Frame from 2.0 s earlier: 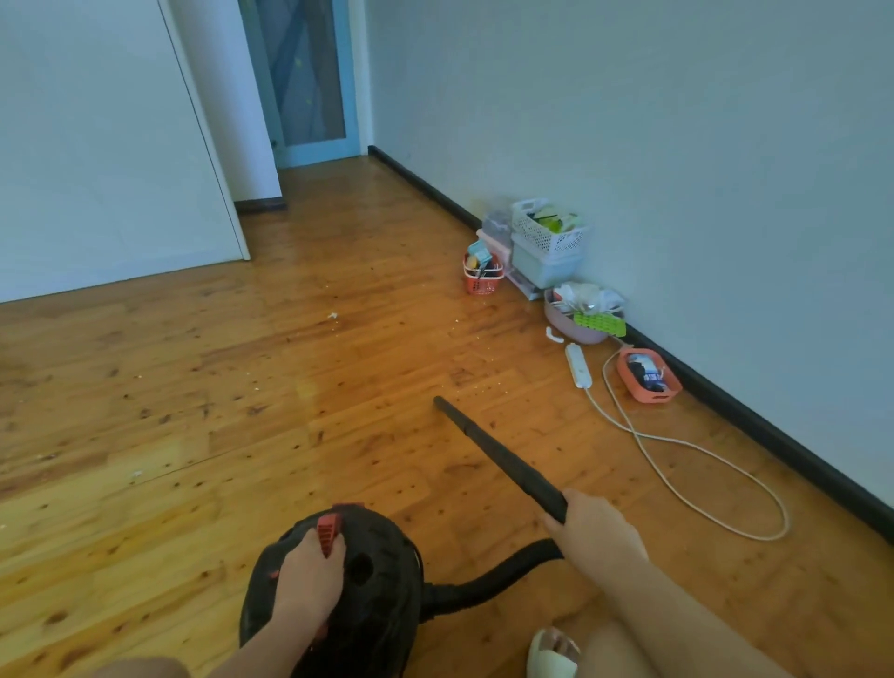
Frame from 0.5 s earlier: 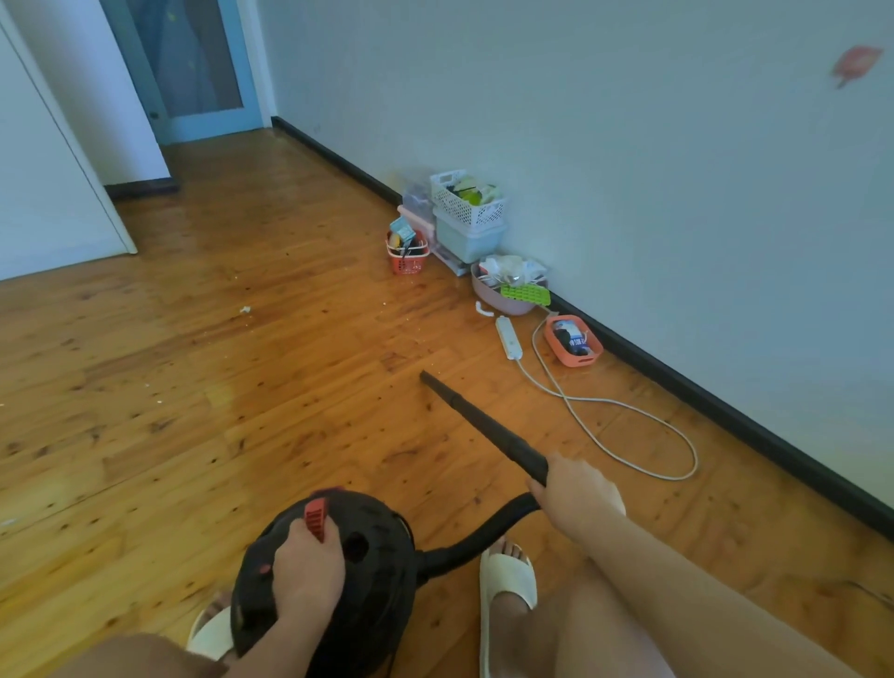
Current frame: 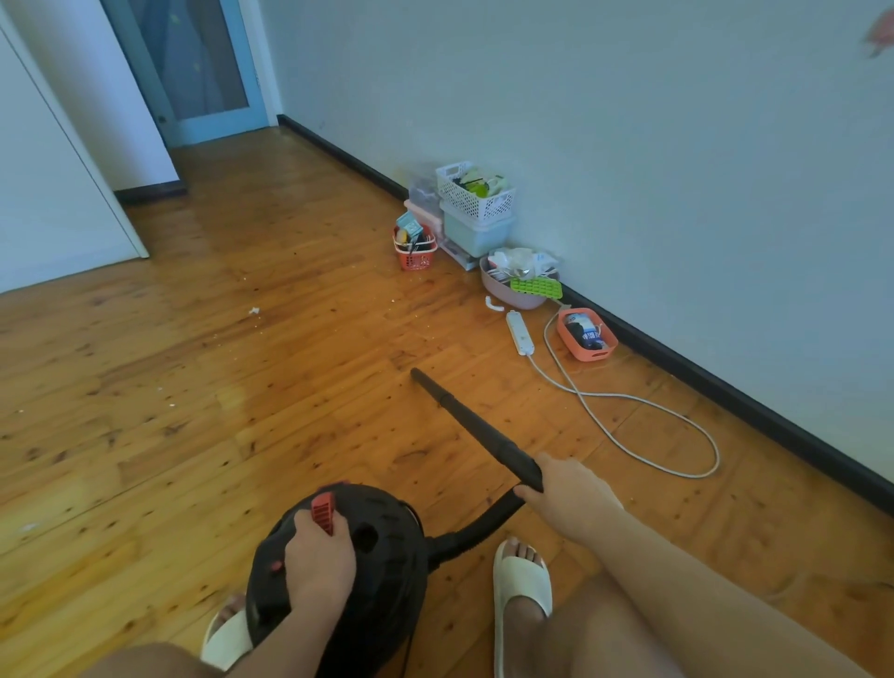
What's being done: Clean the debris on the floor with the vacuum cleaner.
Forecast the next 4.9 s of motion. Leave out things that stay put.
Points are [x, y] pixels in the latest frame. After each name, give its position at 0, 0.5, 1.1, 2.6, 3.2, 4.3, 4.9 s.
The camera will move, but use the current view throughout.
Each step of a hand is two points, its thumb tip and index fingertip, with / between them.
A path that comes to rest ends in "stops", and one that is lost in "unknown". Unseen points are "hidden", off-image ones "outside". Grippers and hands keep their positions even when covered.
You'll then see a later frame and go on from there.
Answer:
black and red vacuum cleaner canister: [338, 577] [337, 576] [338, 564] [340, 440] [335, 409] [313, 519] [313, 536]
black vacuum hose wand with nozzle: [481, 428] [440, 435] [456, 413] [443, 338] [415, 318] [431, 350] [404, 400]
left hand: [332, 510]/[327, 527] [330, 506]/[328, 521] [329, 500]/[327, 514] [331, 400]/[333, 411] [325, 375]/[327, 382] [308, 480]/[287, 478] [310, 492]/[314, 510]
right hand: [516, 481]/[532, 473] [480, 487]/[496, 473] [486, 461]/[502, 458] [463, 384]/[472, 378] [431, 362]/[441, 357] [466, 378]/[478, 374] [433, 451]/[443, 436]

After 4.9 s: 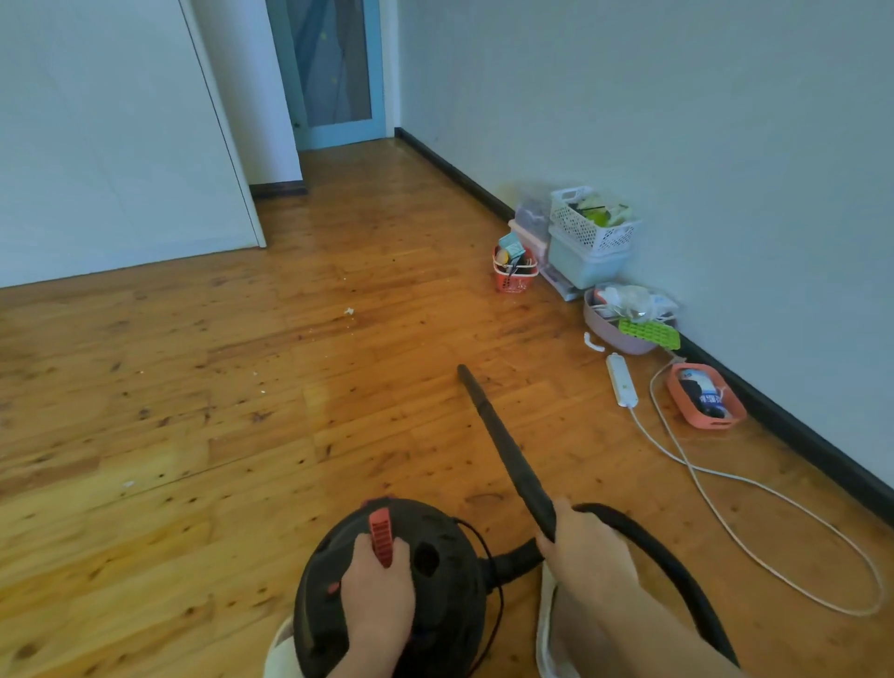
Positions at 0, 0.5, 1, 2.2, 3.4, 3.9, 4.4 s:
black and red vacuum cleaner canister: [391, 591] [403, 511] [437, 406] [446, 356] [431, 326] [423, 311] [402, 320]
black vacuum hose wand with nozzle: [508, 450] [494, 392] [550, 327] [526, 291] [480, 273] [466, 257] [452, 230]
left hand: [394, 537]/[396, 559] [396, 462]/[402, 482] [433, 369]/[430, 385] [438, 325]/[441, 339] [423, 297]/[426, 312] [416, 287]/[418, 301] [399, 297]/[404, 308]
right hand: [537, 520]/[548, 502] [528, 443]/[537, 437] [575, 369]/[584, 369] [538, 331]/[546, 329] [492, 307]/[499, 304] [477, 288]/[482, 286] [479, 249]/[484, 248]

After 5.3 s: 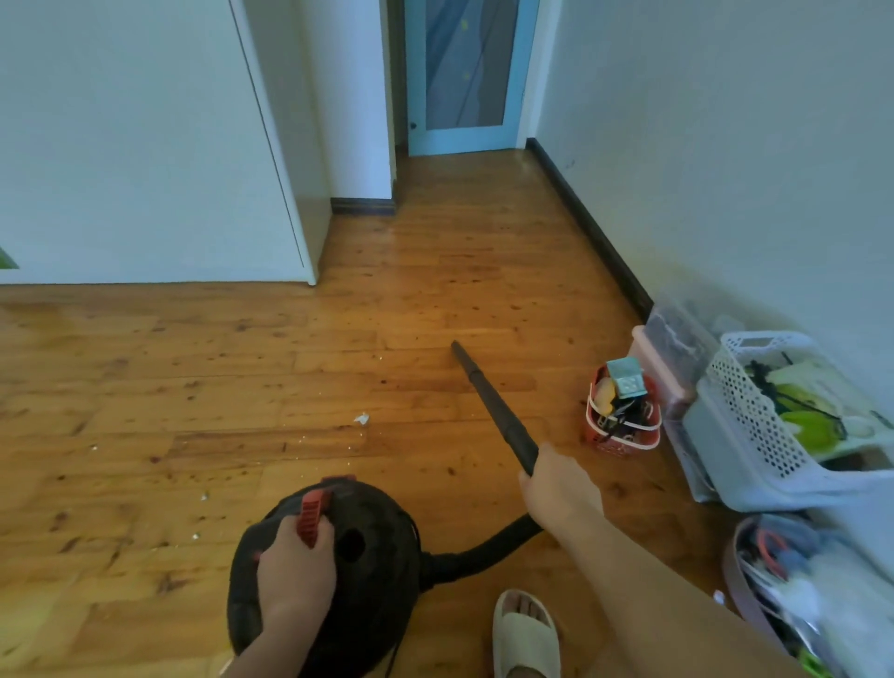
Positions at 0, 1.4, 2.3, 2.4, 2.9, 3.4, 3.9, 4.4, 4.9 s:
black and red vacuum cleaner canister: [327, 576] [312, 601] outside outside [265, 628] outside outside outside outside
black vacuum hose wand with nozzle: [497, 407] [553, 460] [511, 552] [487, 525] [411, 443] [412, 531] [425, 625] [395, 639] [406, 657]
left hand: [321, 514]/[323, 538] [319, 523]/[320, 550] [317, 633]/[314, 665] [314, 622]/[313, 654] [273, 548]/[275, 572] [241, 629]/[241, 659] outside outside outside
right hand: [524, 467]/[534, 461] [591, 533]/[606, 530] [570, 662]/[583, 650] [539, 626]/[548, 610] [455, 508]/[465, 496] [479, 616]/[489, 600] outside outside outside

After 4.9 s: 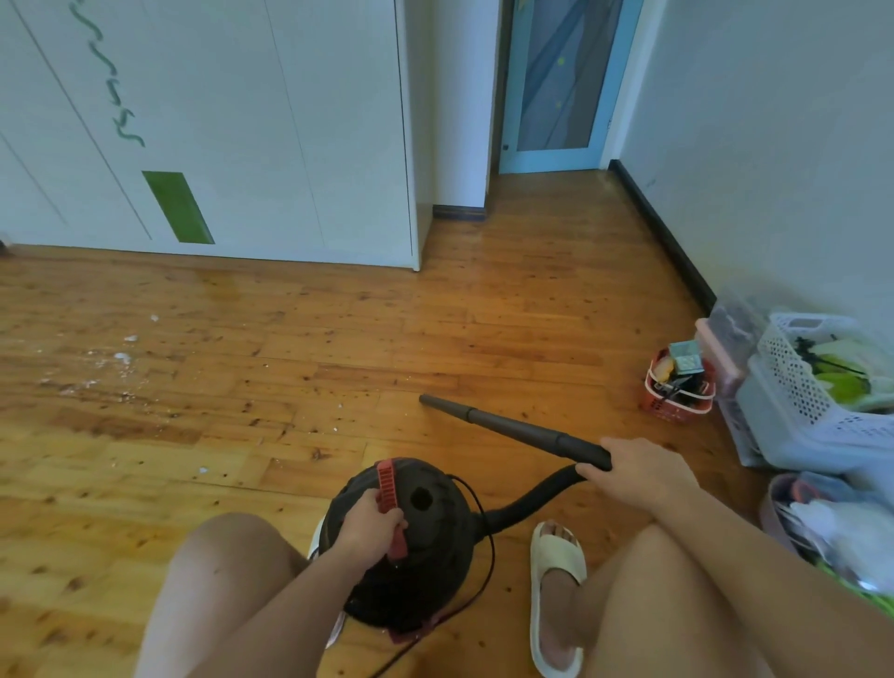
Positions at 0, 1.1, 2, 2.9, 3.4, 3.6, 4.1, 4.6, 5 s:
black and red vacuum cleaner canister: [398, 542] [397, 534] [404, 485] [373, 577] [342, 583] [340, 589] [352, 601] [350, 608] [341, 594]
black vacuum hose wand with nozzle: [517, 429] [487, 407] [485, 366] [462, 458] [433, 422] [434, 428] [457, 497] [447, 519] [419, 485]
left hand: [398, 511]/[400, 504] [397, 477]/[390, 482] [398, 444]/[399, 453] [366, 506]/[365, 517] [338, 526]/[329, 520] [342, 550]/[331, 544] [331, 627]/[314, 602] [339, 567]/[294, 558] [331, 551]/[293, 523]
right hand: [577, 462]/[601, 470] [535, 439]/[558, 446] [509, 399]/[526, 397] [512, 505]/[532, 506] [478, 451]/[498, 451] [476, 459]/[497, 460] [514, 533]/[524, 506] [505, 559]/[525, 544] [484, 518]/[506, 517]

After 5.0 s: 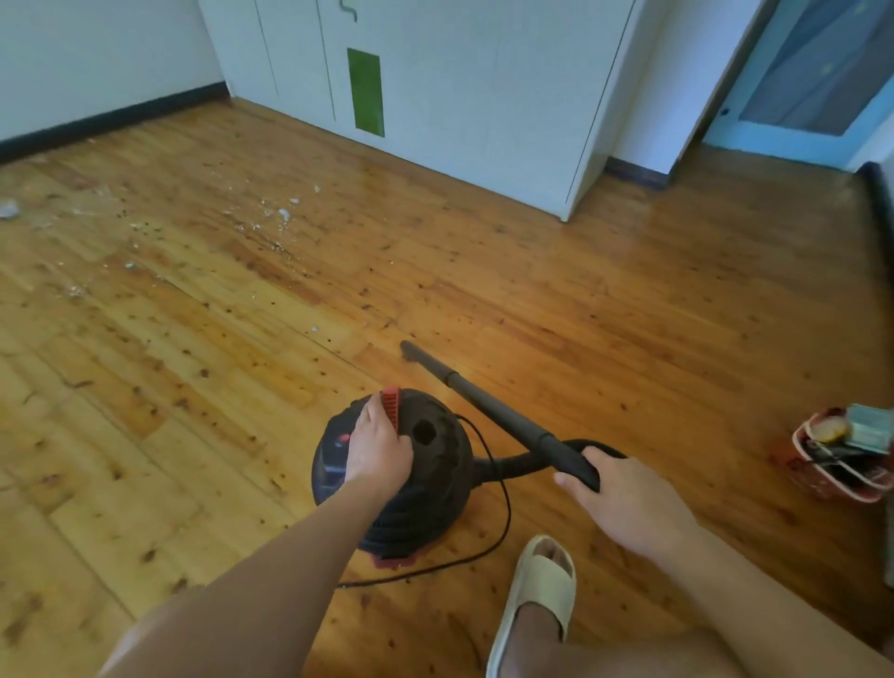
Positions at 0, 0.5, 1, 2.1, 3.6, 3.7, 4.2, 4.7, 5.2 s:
black and red vacuum cleaner canister: [393, 474] [364, 456] [292, 498] [315, 453] [469, 431] [469, 432] [455, 444] [455, 443] [452, 431]
black vacuum hose wand with nozzle: [501, 412] [490, 378] [410, 385] [373, 322] [569, 270] [563, 275] [500, 327] [459, 337] [488, 292]
left hand: [397, 434]/[374, 394] [355, 425]/[345, 382] [283, 463]/[268, 422] [298, 428]/[274, 386] [456, 408]/[420, 369] [456, 409]/[426, 371] [436, 428]/[388, 400] [441, 429]/[393, 397] [435, 417]/[395, 378]
right hand: [557, 473]/[581, 484] [541, 422]/[559, 431] [471, 425]/[496, 428] [439, 334]/[455, 326] [624, 271]/[647, 277] [617, 283]/[638, 284] [568, 316]/[571, 308] [521, 321]/[527, 312] [541, 292]/[554, 288]

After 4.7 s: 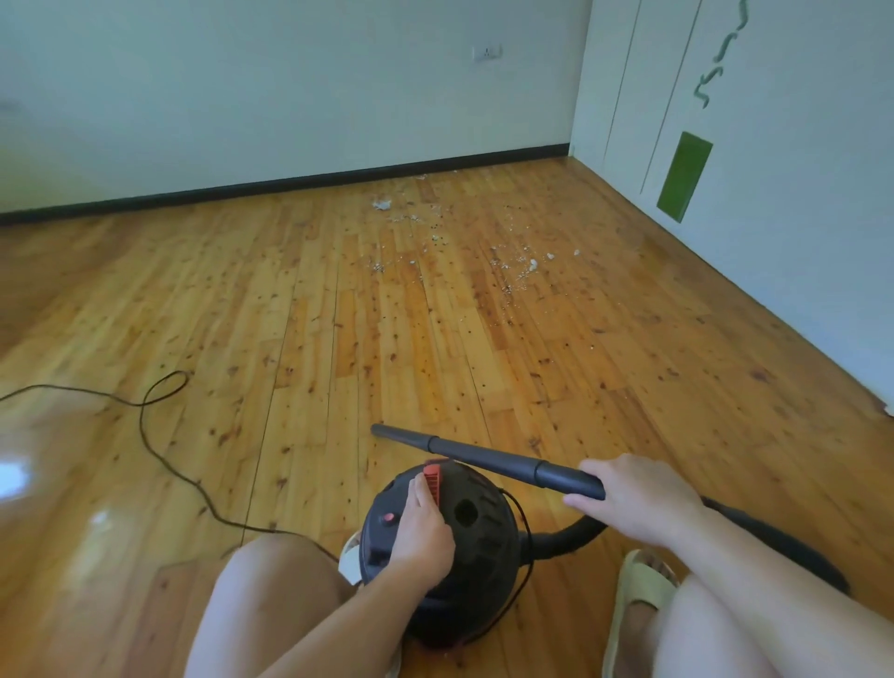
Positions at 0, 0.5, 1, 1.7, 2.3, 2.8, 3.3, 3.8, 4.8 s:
black and red vacuum cleaner canister: [440, 551] [445, 538] [482, 522] [510, 514] [506, 481] [511, 460] [512, 444] [518, 440] [540, 447]
black vacuum hose wand with nozzle: [489, 460] [558, 438] [690, 453] [762, 484] [661, 425] [684, 401] [654, 389] [641, 380] [639, 387]
left hand: [438, 528]/[424, 468] [438, 512]/[436, 454] [476, 493]/[478, 439] [506, 477]/[514, 435] [490, 451]/[489, 408] [497, 432]/[498, 395] [503, 415]/[502, 385] [506, 415]/[504, 380] [537, 439]/[510, 412]
right hand: [564, 492]/[586, 488] [619, 478]/[649, 486] [749, 504]/[783, 503] [825, 550]/[865, 563] [703, 472]/[727, 463] [714, 442]/[739, 433] [675, 428]/[701, 424] [668, 421]/[689, 414] [686, 421]/[697, 408]

